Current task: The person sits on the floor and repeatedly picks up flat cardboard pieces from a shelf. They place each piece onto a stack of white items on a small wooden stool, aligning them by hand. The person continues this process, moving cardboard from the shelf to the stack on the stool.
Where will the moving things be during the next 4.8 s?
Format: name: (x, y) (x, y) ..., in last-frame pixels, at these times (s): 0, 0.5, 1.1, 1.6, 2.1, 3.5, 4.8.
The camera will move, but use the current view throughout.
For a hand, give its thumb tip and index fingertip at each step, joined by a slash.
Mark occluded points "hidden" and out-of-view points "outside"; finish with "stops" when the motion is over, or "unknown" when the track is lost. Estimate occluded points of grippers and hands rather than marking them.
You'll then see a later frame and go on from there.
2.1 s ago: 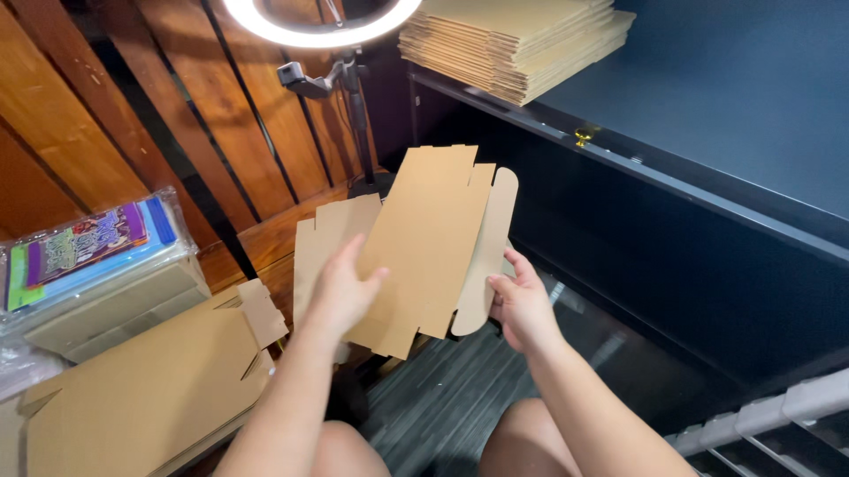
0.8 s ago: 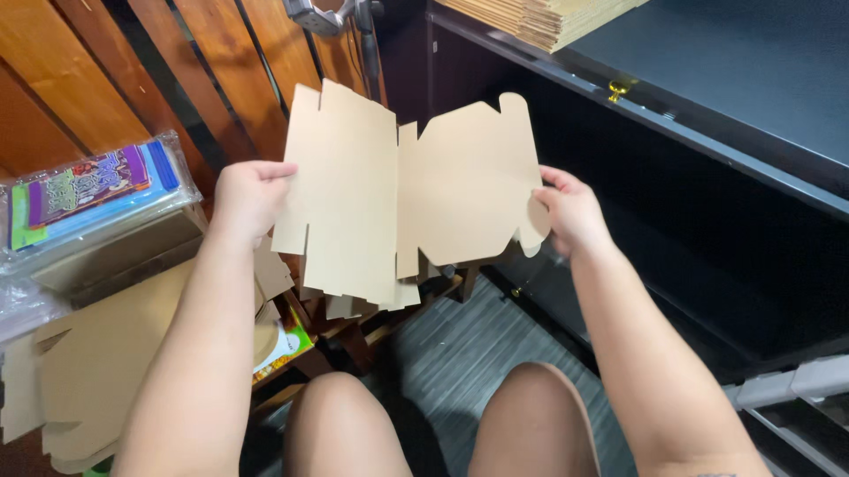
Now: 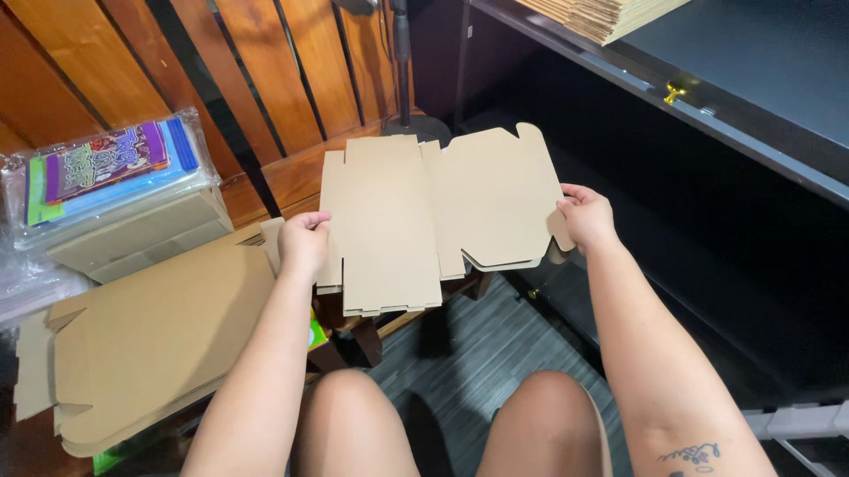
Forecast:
die-cut cardboard box blank: (432, 212) (430, 217) (429, 218) (431, 221) (431, 219) (466, 204) (437, 226)
bunch of die-cut cardboard box blanks: (391, 310) hidden hidden hidden hidden (469, 212) (436, 226)
left hand: (327, 226)/(328, 217) (334, 235)/(318, 218) (334, 239)/(319, 219) (334, 242)/(320, 224) (337, 238)/(323, 220) (398, 241)/(391, 222) (416, 236)/(408, 229)
right hand: (561, 202)/(561, 186) (550, 207)/(551, 198) (559, 210)/(551, 202) (556, 213)/(552, 205) (551, 217)/(550, 203) (557, 131)/(561, 117) (417, 297)/(420, 264)

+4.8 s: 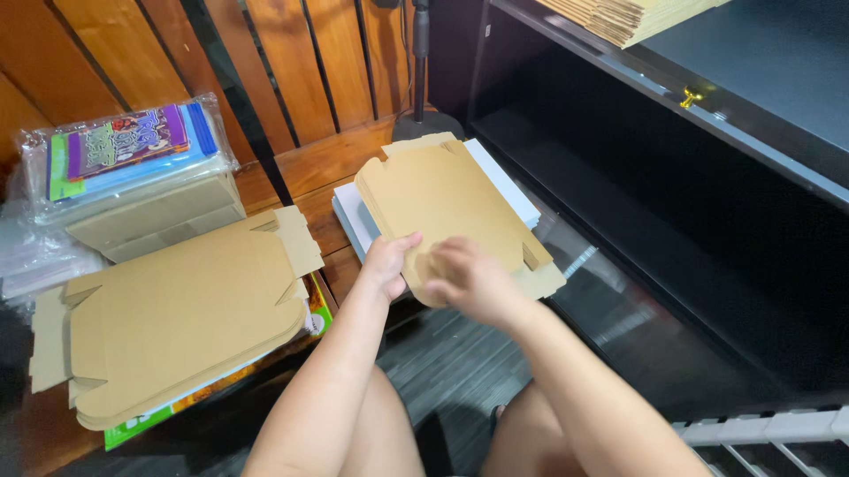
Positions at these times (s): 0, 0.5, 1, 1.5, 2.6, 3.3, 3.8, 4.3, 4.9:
die-cut cardboard box blank: (448, 219) (455, 278) (395, 264) (317, 239) (198, 296) (189, 296) (188, 296) (185, 297) (259, 236)
bunch of die-cut cardboard box blanks: (448, 219) (455, 278) (395, 264) (317, 239) (198, 296) (189, 296) (188, 296) (185, 297) (259, 236)
left hand: (426, 228)/(418, 222) (412, 253)/(417, 241) (311, 237)/(339, 226) (153, 334)/(174, 321) (49, 375)/(32, 374) (27, 382)/outside (202, 310)/(190, 285) (208, 308)/(198, 284) (229, 280)/(217, 269)
right hand: (428, 287)/(432, 255) (540, 229)/(524, 235) (488, 257)/(476, 257) (378, 270)/(375, 265) (225, 315)/(242, 323) (229, 340)/(231, 367) (246, 343)/(227, 315) (253, 343)/(237, 314) (340, 282)/(334, 276)

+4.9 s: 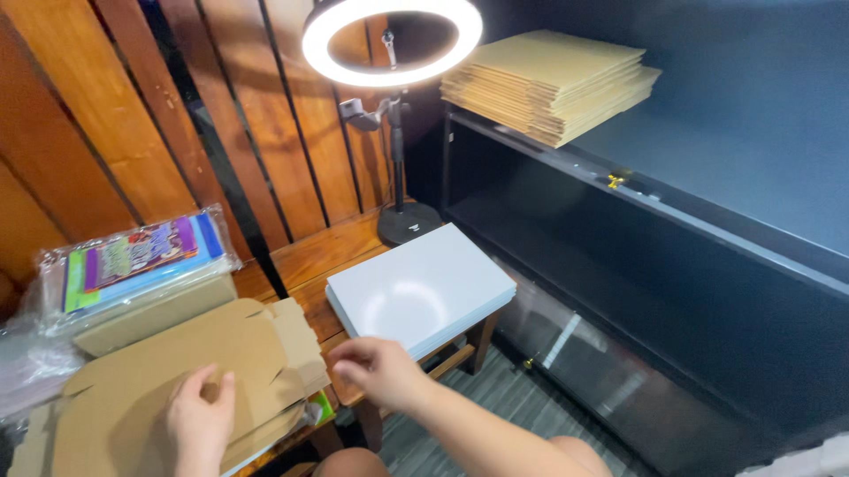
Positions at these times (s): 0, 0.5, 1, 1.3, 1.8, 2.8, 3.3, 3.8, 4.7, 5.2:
stack of flat cardboard pieces: (550, 86) (550, 86) (550, 86) (541, 89) (548, 90) (749, 160) (821, 165) (844, 162) outside outside
flat rectangular cardboard piece: (550, 57) (550, 57) (550, 57) (550, 57) (550, 57) (550, 57) (550, 57) (550, 57) (778, 127) (766, 133)
left hand: (227, 377)/(214, 366) (417, 202)/(417, 200) (499, 125)/(489, 135) (513, 112)/(497, 122) (524, 112)/(502, 120) (704, 256)/(673, 205) (747, 270)/(721, 212) (725, 267)/(714, 207) (673, 159)/(658, 118) (670, 163)/(652, 121)
right hand: (338, 365)/(331, 360) (554, 188)/(556, 183) (578, 113)/(560, 155) (571, 107)/(569, 139) (577, 123)/(577, 143) (840, 223)/(795, 247) outside outside outside outside

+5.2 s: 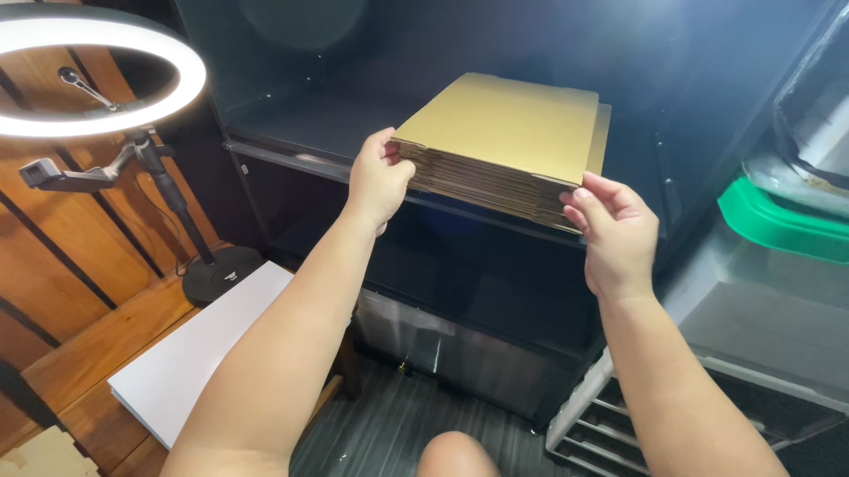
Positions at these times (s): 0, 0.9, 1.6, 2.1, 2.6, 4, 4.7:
flat rectangular cardboard piece: (501, 125) (461, 146) (435, 162) (348, 180) (226, 253) (236, 342) (233, 346)
left hand: (410, 170)/(392, 132) (407, 195)/(345, 177) (312, 200)/(330, 164) (201, 235)/(195, 205) (89, 337)/(58, 316) (167, 422)/(137, 415) (165, 424)/(117, 419)
right hand: (578, 192)/(586, 173) (471, 260)/(460, 239) (586, 174)/(586, 174) (491, 188)/(496, 181) (359, 227)/(363, 220) (337, 304)/(336, 297) (337, 302)/(340, 292)

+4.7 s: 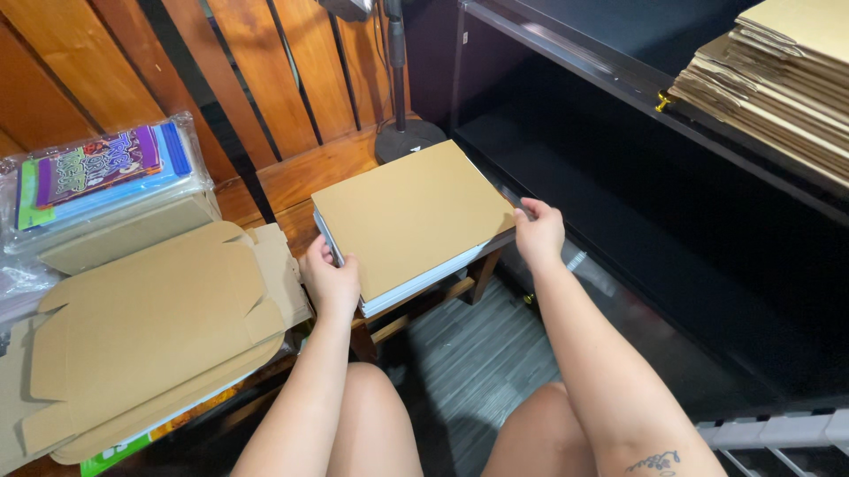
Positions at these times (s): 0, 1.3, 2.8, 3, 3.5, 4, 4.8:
flat rectangular cardboard piece: (413, 216) (406, 218) (407, 224) (407, 222) (418, 224) (466, 254) (466, 254)
flat rectangular cardboard piece: (807, 24) (807, 24) (807, 24) (807, 24) (807, 24) (807, 24) outside
left hand: (352, 259)/(322, 239) (378, 250)/(376, 249) (378, 253)/(381, 246) (379, 252)/(383, 246) (381, 250)/(386, 243) (452, 226)/(452, 212) (750, 88)/(738, 20)
right hand: (517, 211)/(522, 202) (473, 238)/(475, 234) (476, 241)/(478, 235) (476, 243)/(478, 237) (483, 266)/(483, 241) (697, 254)/(696, 249) outside

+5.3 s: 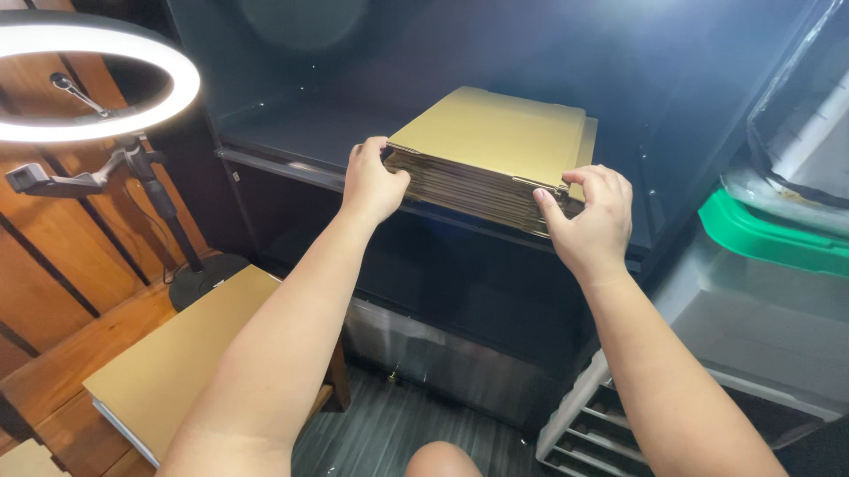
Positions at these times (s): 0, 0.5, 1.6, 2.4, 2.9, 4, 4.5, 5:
flat rectangular cardboard piece: (494, 134) (471, 150) (417, 173) (340, 193) (209, 246) (206, 336) (212, 345) (209, 348)
left hand: (402, 178)/(388, 148) (373, 184)/(358, 155) (311, 204)/(328, 174) (217, 233)/(208, 206) (78, 320)/(59, 287) (148, 420)/(117, 411) (160, 428)/(130, 421) (164, 431)/(130, 426)
right hand: (541, 192)/(565, 180) (538, 205)/(541, 205) (551, 186)/(558, 184) (488, 209)/(491, 194) (371, 229)/(377, 220) (320, 292)/(322, 287) (321, 302)/(320, 297) (321, 305)/(320, 300)

